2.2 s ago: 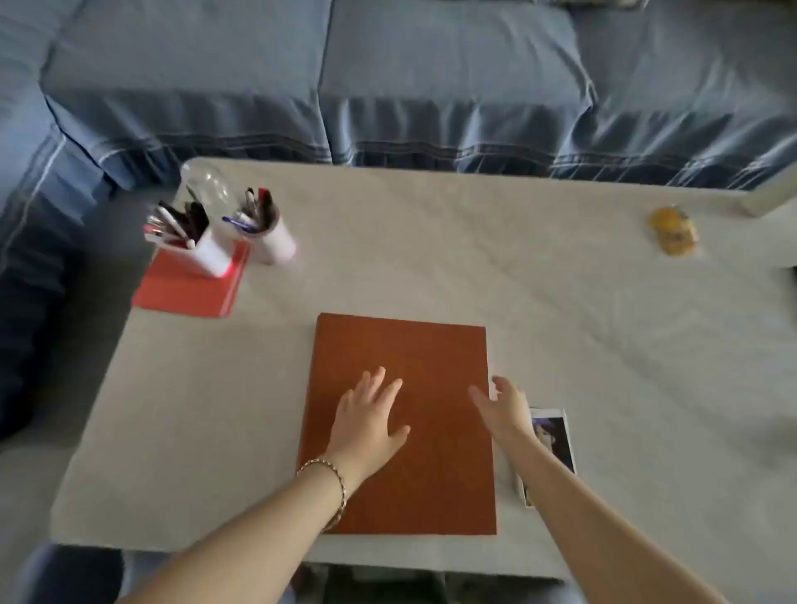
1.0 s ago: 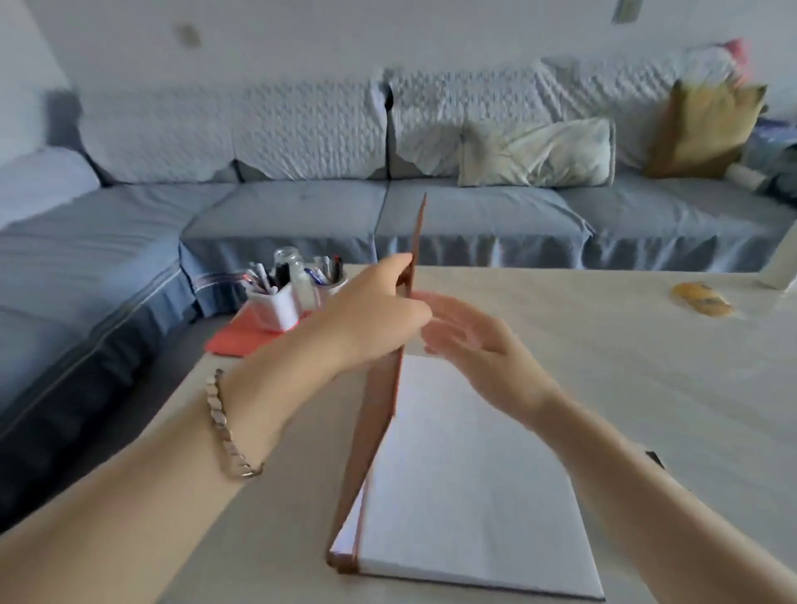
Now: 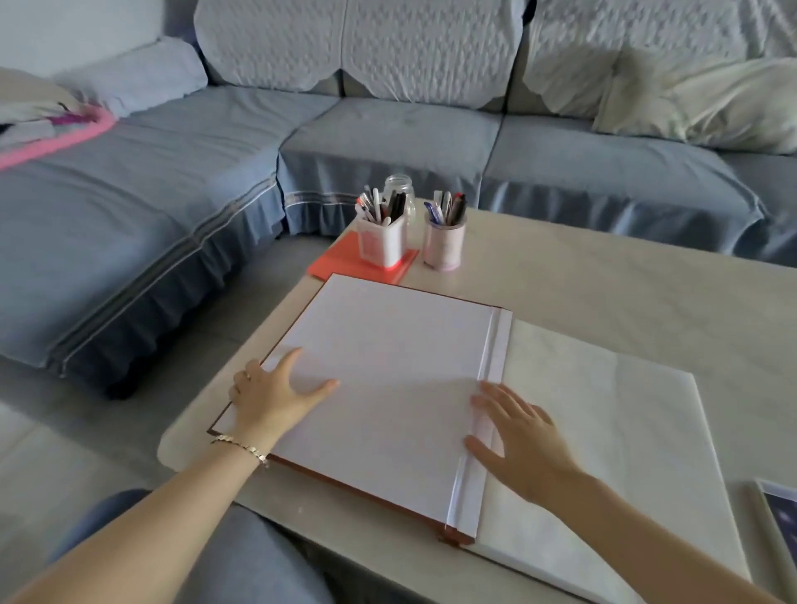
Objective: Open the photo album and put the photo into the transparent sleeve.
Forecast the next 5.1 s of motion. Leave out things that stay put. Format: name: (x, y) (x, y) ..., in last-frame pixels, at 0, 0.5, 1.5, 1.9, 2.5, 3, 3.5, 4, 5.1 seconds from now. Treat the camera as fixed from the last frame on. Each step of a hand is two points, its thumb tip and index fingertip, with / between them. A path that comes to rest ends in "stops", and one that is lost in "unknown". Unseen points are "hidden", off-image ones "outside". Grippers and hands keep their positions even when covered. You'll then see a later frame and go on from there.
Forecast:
photo of person in yellow and black: outside outside outside (565, 399) (586, 398) (613, 382) (617, 390) (647, 408) (670, 416)
left hand: (336, 379)/(299, 348) (627, 462)/(614, 412) (709, 475)/(655, 439) (548, 374)/(541, 396) (569, 370)/(562, 383) (592, 351)/(591, 364) (597, 361)/(593, 372) (629, 398)/(612, 397) (653, 434)/(663, 407)
right hand: (466, 435)/(467, 384) (685, 487)/(678, 464) outside (622, 391)/(658, 370) (638, 404)/(646, 396) (634, 399)/(638, 409) (657, 432)/(660, 412) (667, 433)/(674, 406) (777, 586)/outside

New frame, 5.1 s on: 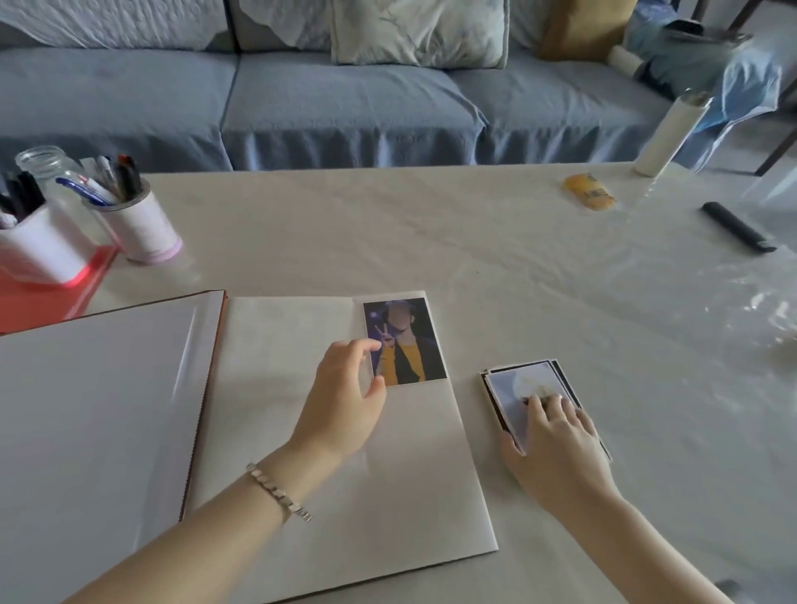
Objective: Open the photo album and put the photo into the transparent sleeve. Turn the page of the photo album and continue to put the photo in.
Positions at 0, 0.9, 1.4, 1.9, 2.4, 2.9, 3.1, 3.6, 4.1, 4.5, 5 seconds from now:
brown photo album: (212, 442) (212, 442) (212, 442) (212, 442) (212, 442) (212, 442) (212, 442) (201, 443) (192, 458) (205, 445) (200, 450)
pale blue portrait photo: (538, 408) (282, 406) (314, 466) (340, 470) (394, 480) (421, 479) (432, 476) (438, 476) hidden hidden hidden
left hand: (378, 372)/(382, 339) (259, 377)/(245, 379) (291, 428)/(284, 437) (314, 431)/(301, 443) (349, 471)/(336, 496) (365, 450)/(379, 443) (366, 461)/(398, 457) (400, 476)/(380, 451) (357, 358)/(358, 374) (290, 417)/(301, 390) (323, 380)/(302, 345)
right hand: (509, 450)/(538, 445) (344, 450)/(380, 374) (396, 462)/(409, 387) (390, 440)/(413, 387) (429, 449)/(429, 407) (435, 447)/(433, 403) (436, 448)/(434, 404) (446, 435)/(452, 395) (342, 489)/(333, 431) (487, 431)/(522, 390) (442, 399)/(445, 390)

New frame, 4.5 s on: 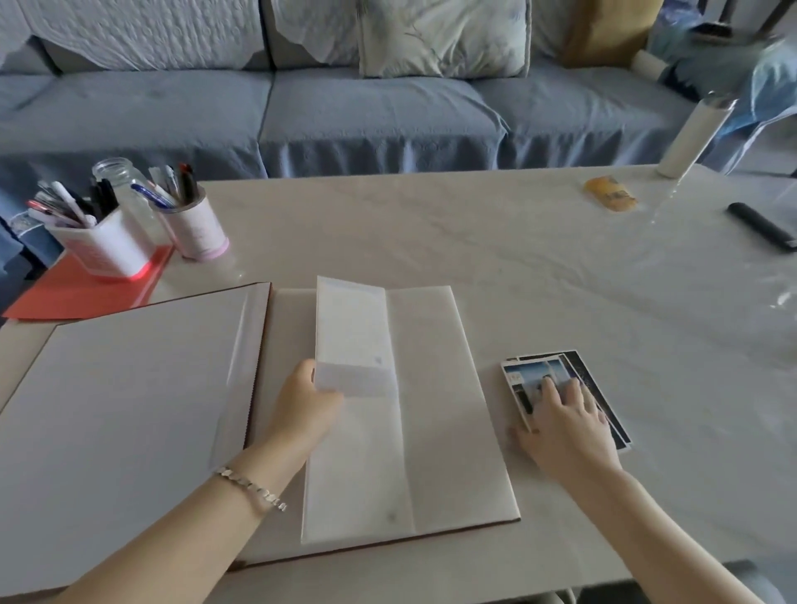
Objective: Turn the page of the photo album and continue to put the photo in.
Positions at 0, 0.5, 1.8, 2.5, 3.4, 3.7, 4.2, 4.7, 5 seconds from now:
photo of dancing couple: (550, 405) hidden (417, 316) (401, 335) (359, 322) (358, 323) (351, 318) (345, 320) (343, 321)
left hand: (331, 393)/(340, 370) (360, 362)/(340, 331) (362, 339)/(343, 298) (368, 337)/(342, 299) (341, 344)/(303, 305) (347, 329)/(306, 292) (346, 311)/(331, 289) (333, 337)/(307, 290) (338, 345)/(315, 290)
right hand: (510, 415)/(544, 378) (469, 379)/(471, 373) (436, 307)/(432, 307) (413, 328)/(409, 331) (385, 321)/(387, 317) (381, 322)/(380, 320) (383, 316)/(383, 314) (371, 317)/(376, 320) (374, 320)/(378, 324)

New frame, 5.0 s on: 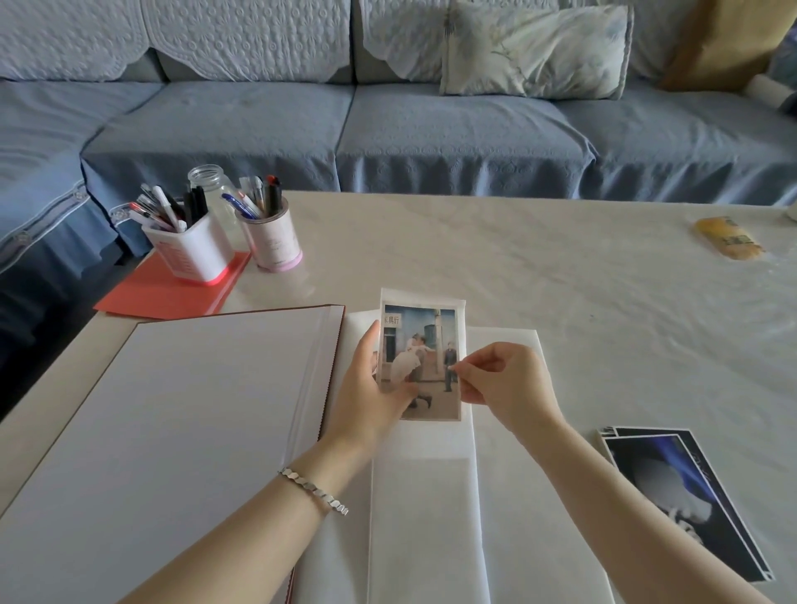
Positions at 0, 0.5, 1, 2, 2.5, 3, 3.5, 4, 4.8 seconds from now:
photo of dancing couple: (420, 361) (429, 371) (421, 382) stops
dark blue portrait photo: (681, 504) (681, 504) (678, 512) (548, 482) (569, 542) (494, 528) (485, 532) (460, 542) (442, 554)
left hand: (413, 388)/(394, 323) (418, 400)/(405, 329) (487, 480)/(420, 400) (457, 493)/(437, 468) (445, 486)/(440, 510) (451, 490)/(446, 508) (396, 498)/(385, 480) (414, 494)/(404, 428) (383, 466)/(369, 428)
right hand: (455, 365)/(462, 372) (545, 411)/(543, 400) (616, 493)/(650, 465) (514, 493)/(529, 430) (561, 487)/(549, 476) (505, 479)/(498, 468) (503, 489)/(497, 464) (488, 518)/(479, 493) (477, 521)/(481, 513)

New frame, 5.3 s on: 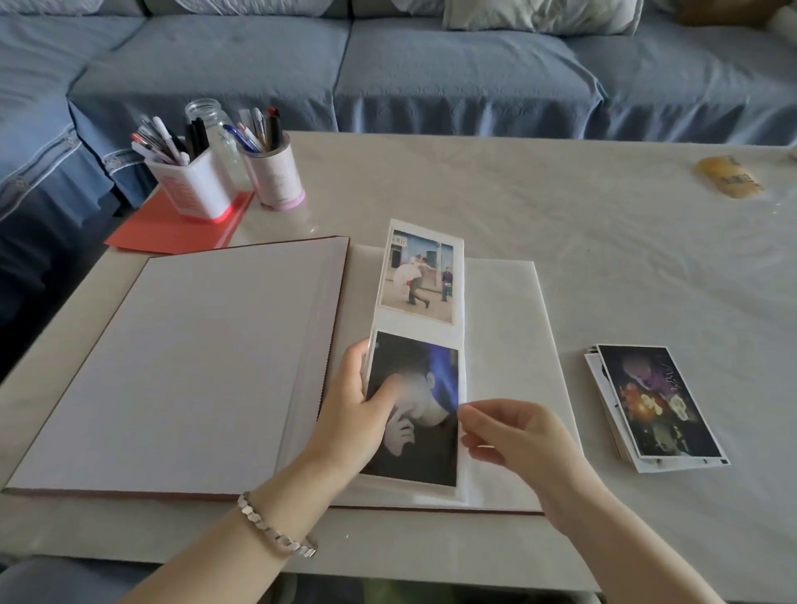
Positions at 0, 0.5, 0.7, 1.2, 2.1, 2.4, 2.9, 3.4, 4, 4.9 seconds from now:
dark photo with colorful flowers: (656, 401) (656, 401) (656, 401) (656, 401) (656, 401) (644, 398) (639, 400) (532, 336) (394, 281) (479, 368)
left hand: (400, 373)/(382, 332) (409, 383)/(393, 341) (409, 380)/(390, 338) (402, 376)/(391, 337) (433, 383)/(430, 325) (497, 389)/(496, 337) (462, 378)/(449, 327) (527, 332)/(550, 345) (372, 248)/(359, 278) (396, 311)/(388, 326)
right hand: (457, 404)/(451, 414) (455, 376)/(465, 369) (455, 376)/(456, 376) (451, 374)/(470, 367) (548, 370)/(544, 359) (604, 396)/(623, 354) (611, 400)/(610, 369) (526, 365)/(508, 338) (447, 324)/(444, 309) (495, 354)/(483, 366)

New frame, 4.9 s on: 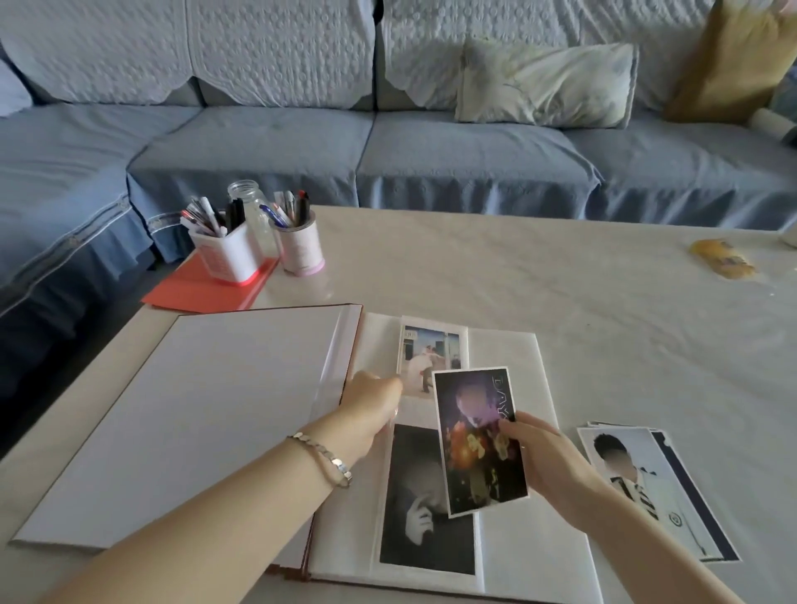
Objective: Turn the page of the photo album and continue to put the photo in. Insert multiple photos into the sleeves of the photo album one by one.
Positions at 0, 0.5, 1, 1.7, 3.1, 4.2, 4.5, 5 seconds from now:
photo of dancing couple: (430, 361) (221, 285) (214, 357) stops
dark blue portrait photo: (427, 498) (142, 442) (164, 461) stops
dark photo with colorful flowers: (479, 440) (390, 397) (369, 396) (402, 375) (487, 373) (514, 370) (513, 373) (520, 371)
white photo of person in striped top: (648, 492) (648, 492) (648, 492) (648, 492) (648, 492) (648, 492) (638, 485) (613, 417)
left hand: (402, 379)/(394, 392) (162, 334)/(178, 288) (282, 348)/(270, 335) (393, 356)/(375, 325) (455, 371)/(452, 369) (497, 361)/(486, 348) (493, 380)/(488, 356) (535, 420)/(544, 435)
right hand: (496, 426)/(484, 437) (410, 373)/(401, 390) (392, 377)/(393, 396) (461, 373)/(502, 337) (514, 397)/(515, 370) (533, 406)/(530, 373) (583, 475)/(594, 441) (633, 465)/(620, 440)

